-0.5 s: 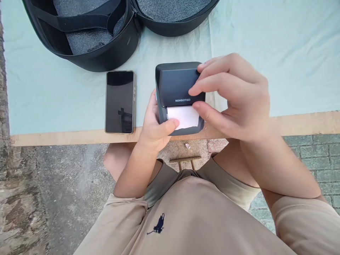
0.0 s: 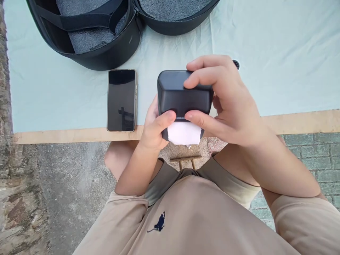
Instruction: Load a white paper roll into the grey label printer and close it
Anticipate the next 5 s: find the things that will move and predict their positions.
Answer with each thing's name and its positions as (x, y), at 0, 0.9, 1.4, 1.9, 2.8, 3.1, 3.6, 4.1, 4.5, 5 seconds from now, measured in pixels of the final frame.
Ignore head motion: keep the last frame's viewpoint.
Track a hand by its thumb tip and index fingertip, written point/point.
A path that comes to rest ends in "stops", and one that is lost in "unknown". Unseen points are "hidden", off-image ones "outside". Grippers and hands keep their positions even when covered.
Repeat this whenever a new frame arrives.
white paper roll with narrow core: (184, 132) (181, 122) (184, 116) (190, 100) (324, 19) (299, 39) (269, 56) stops
white paper roll with wide black core: (235, 65) (235, 65) (235, 65) (235, 65) (235, 65) (235, 65) (235, 65) (224, 69) (241, 64) hidden
right hand: (187, 113)/(184, 90) (189, 113)/(178, 90) (193, 96)/(202, 68) (196, 100)/(189, 81) outside/(288, 23) (265, 55)/(285, 35) (250, 75)/(275, 24) (220, 85)/(213, 61) (231, 73)/(236, 46) (214, 91)/(214, 56)

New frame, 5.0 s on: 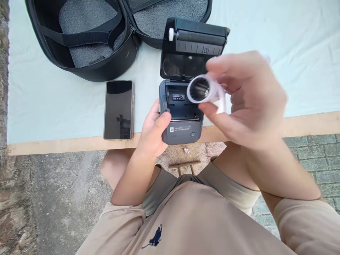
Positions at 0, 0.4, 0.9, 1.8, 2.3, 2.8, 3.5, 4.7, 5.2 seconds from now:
white paper roll with wide black core: (206, 90) (183, 101) (176, 110) (184, 129) (182, 134) (179, 133) (182, 110) (238, 76) (211, 94)
left hand: (166, 106)/(177, 96) (172, 109)/(177, 95) (171, 114)/(173, 100) (181, 128)/(173, 99) (173, 115)/(175, 97) (144, 98)/(173, 97) (163, 106)/(176, 99) (153, 101)/(173, 97) (152, 101)/(174, 95)
right hand: (203, 101)/(199, 72) (188, 99)/(184, 104) (182, 123)/(181, 123) (206, 111)/(191, 101) (186, 118)/(182, 89) (186, 118)/(179, 87) (206, 78)/(219, 61) (213, 88)/(221, 81) (214, 96)/(226, 64)

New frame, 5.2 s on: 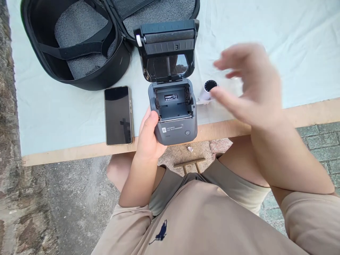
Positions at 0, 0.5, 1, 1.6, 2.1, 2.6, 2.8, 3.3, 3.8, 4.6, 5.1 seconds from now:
grey label printer: (173, 108) (174, 108) (175, 109) (176, 111) (173, 110) (178, 109) (176, 107) (176, 110) (174, 115) (178, 116) (178, 114)
white paper roll with narrow core: (245, 60) (247, 60) (220, 75) (173, 101) (170, 114) (180, 116) (179, 119) (180, 127) (178, 141) (183, 139) (179, 137)
left hand: (148, 105)/(169, 97) (149, 106)/(168, 98) (153, 106)/(169, 95) (163, 109)/(171, 97) (172, 118)/(168, 102) (183, 132)/(167, 96) (182, 132)/(167, 96) (183, 137)/(168, 97) unknown
right hand: (210, 94)/(218, 60) (232, 73)/(238, 49) unknown

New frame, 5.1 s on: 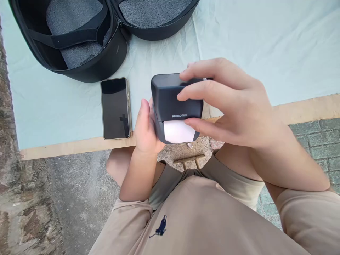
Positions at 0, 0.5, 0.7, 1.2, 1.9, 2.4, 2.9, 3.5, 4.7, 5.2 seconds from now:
white paper roll with narrow core: (179, 131) (182, 107) (183, 107) (282, 37) (249, 55) (260, 52) stops
white paper roll with wide black core: (213, 82) (213, 82) (213, 82) (213, 82) (213, 82) (212, 81) (222, 71) hidden (177, 108) (182, 122)
left hand: (136, 94)/(169, 86) (158, 101)/(174, 102) (161, 103)/(176, 94) (160, 104)/(174, 92) (160, 103)/(175, 93) (158, 103)/(174, 92) (157, 103)/(174, 93) (158, 104)/(173, 94) (175, 118)/(170, 96) (181, 122)/(167, 89)
right hand: (188, 116)/(178, 107) (194, 85)/(194, 89) (195, 101)/(190, 98) (275, 52)/outside (234, 75)/(251, 47) (206, 90)/(203, 74) (218, 81)/(225, 44) unknown

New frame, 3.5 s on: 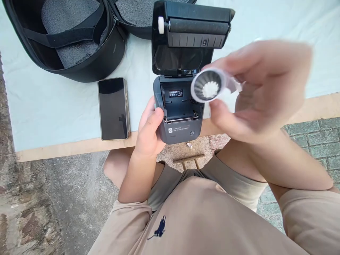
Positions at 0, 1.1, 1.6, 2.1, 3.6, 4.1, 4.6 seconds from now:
white paper roll with wide black core: hidden (175, 109) (180, 122) (179, 138) (180, 110) (185, 111) (259, 56)
left hand: (156, 104)/(172, 93) (174, 118)/(168, 96) (179, 123)/(165, 89) (165, 115)/(171, 94) (158, 108)/(172, 96) (164, 112)/(174, 94) (156, 105)/(171, 93)

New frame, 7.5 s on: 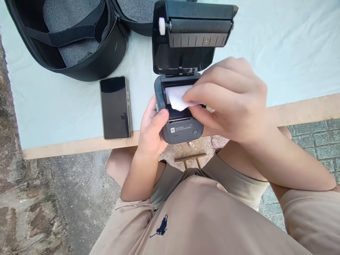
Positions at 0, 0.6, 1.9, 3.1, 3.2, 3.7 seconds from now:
white paper roll with narrow core: (181, 96) (175, 106) (184, 127) (182, 138) (182, 137) (178, 137)
left hand: (163, 106)/(174, 93) (164, 111)/(168, 95) (181, 132)/(159, 83) (145, 99)/(171, 93) (138, 97)/(172, 91) (145, 98)/(169, 97)
right hand: (193, 100)/(187, 100) (182, 126)/(184, 126) (194, 113)/(189, 104) (196, 116)/(186, 104) (195, 114)/(186, 103) (191, 126)/(185, 101)

